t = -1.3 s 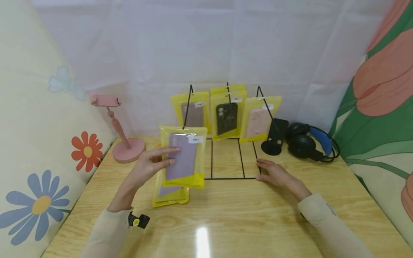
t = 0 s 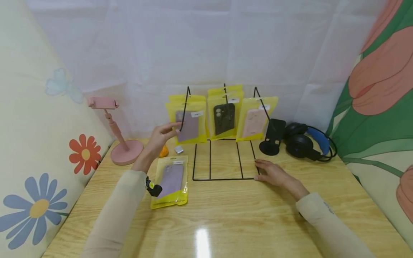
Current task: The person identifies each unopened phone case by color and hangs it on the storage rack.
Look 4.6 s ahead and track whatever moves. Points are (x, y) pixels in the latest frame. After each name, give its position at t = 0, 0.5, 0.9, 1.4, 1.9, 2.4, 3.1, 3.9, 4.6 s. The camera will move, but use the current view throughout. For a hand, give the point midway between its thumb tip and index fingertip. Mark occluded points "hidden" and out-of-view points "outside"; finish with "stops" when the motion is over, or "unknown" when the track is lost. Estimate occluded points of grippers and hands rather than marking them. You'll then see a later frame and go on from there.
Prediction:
lavender phone case in yellow packaging: (171, 181) (171, 181) (171, 181) (171, 180) (171, 180) (170, 180) (163, 181) (175, 164) hidden
left hand: (168, 127) (152, 153) (158, 178) (159, 179) (158, 178) (155, 181) (146, 179) (157, 172) unknown

